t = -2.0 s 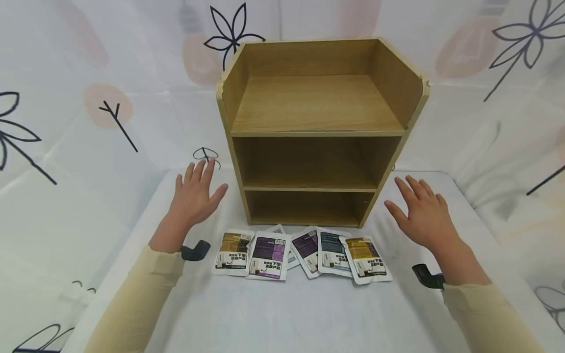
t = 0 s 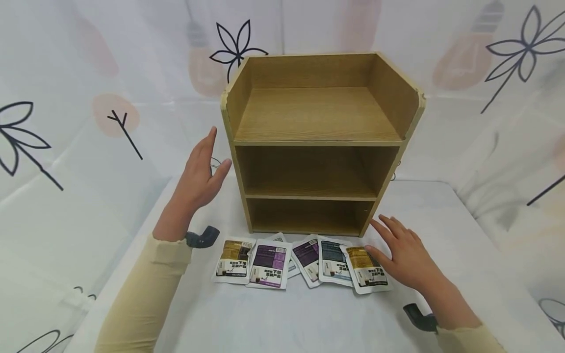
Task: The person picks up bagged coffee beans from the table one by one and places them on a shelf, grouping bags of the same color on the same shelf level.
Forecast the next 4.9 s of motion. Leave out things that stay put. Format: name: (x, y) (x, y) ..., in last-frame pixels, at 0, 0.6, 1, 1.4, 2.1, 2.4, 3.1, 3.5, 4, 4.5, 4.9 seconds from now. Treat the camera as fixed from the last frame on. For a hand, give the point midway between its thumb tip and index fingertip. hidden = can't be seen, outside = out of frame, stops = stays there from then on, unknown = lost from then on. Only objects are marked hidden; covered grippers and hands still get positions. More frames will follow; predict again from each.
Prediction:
yellow and white coffee bag: (365, 268) (365, 268) (365, 268) (365, 268) (365, 268) (363, 268) (358, 258) (358, 250) (355, 248) (359, 243) (359, 236)
right hand: (377, 236) (371, 249) (367, 259) (366, 271) (368, 279) (368, 281) (371, 270) (376, 261) (380, 255) (384, 248) (387, 243)

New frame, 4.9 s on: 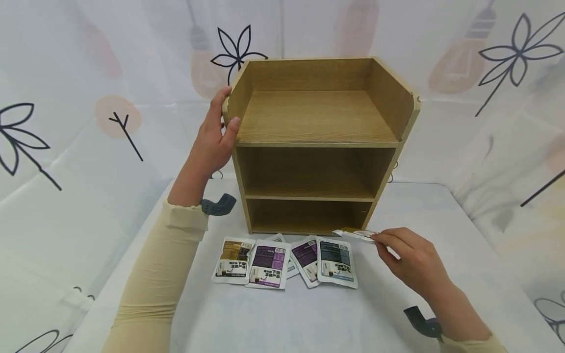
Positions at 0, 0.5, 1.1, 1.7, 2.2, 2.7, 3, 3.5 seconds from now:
yellow and white coffee bag: (357, 235) (360, 229) (363, 212) (368, 196) (371, 180) (375, 161) (373, 151) (365, 137)
right hand: (385, 242) (389, 237) (398, 222) (406, 206) (412, 191) (416, 172) (411, 160) (395, 147)

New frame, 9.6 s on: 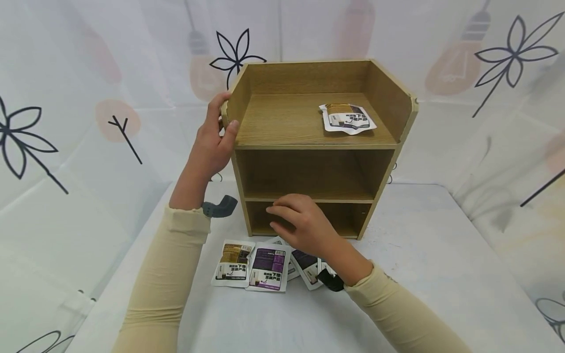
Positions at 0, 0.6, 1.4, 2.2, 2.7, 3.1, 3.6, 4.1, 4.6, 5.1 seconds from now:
right hand: (277, 221) (263, 239) (248, 259) (236, 273) (234, 276) (233, 277) (233, 279) (236, 274) (236, 266) (244, 260)

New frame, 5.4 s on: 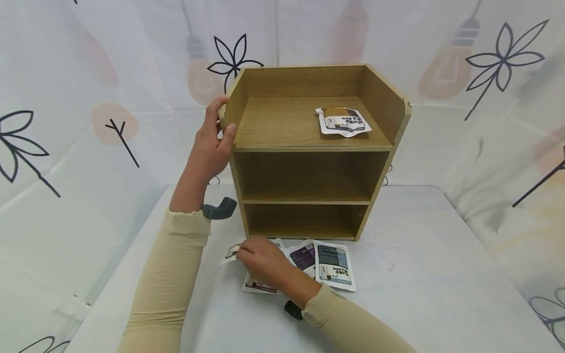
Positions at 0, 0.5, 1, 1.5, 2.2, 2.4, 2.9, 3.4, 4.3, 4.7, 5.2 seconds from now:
yellow and white coffee bag: (233, 252) (241, 247) (247, 238) (253, 229) (264, 215) (267, 211) (272, 198) (279, 181) (289, 142) (288, 134) (284, 132)
right hand: (248, 258) (254, 255) (262, 246) (269, 236) (283, 220) (287, 215) (297, 200) (308, 182) (324, 144) (319, 137) (306, 139)

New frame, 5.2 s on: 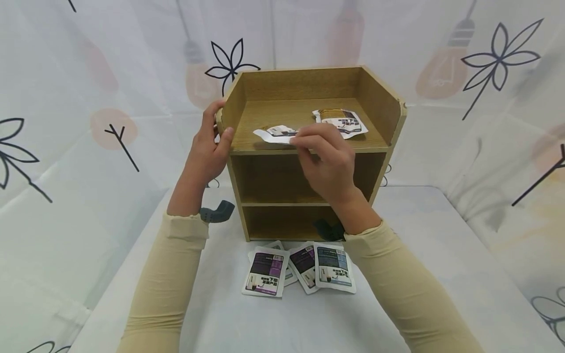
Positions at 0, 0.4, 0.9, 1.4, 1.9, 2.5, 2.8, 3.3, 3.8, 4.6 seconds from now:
yellow and white coffee bag: (279, 134) (278, 136) (275, 132) (274, 127) (271, 123) stops
right hand: (301, 141) (290, 147) (282, 145) (279, 140) (278, 136) (279, 136) (279, 137) (279, 142) (288, 152) (295, 180)

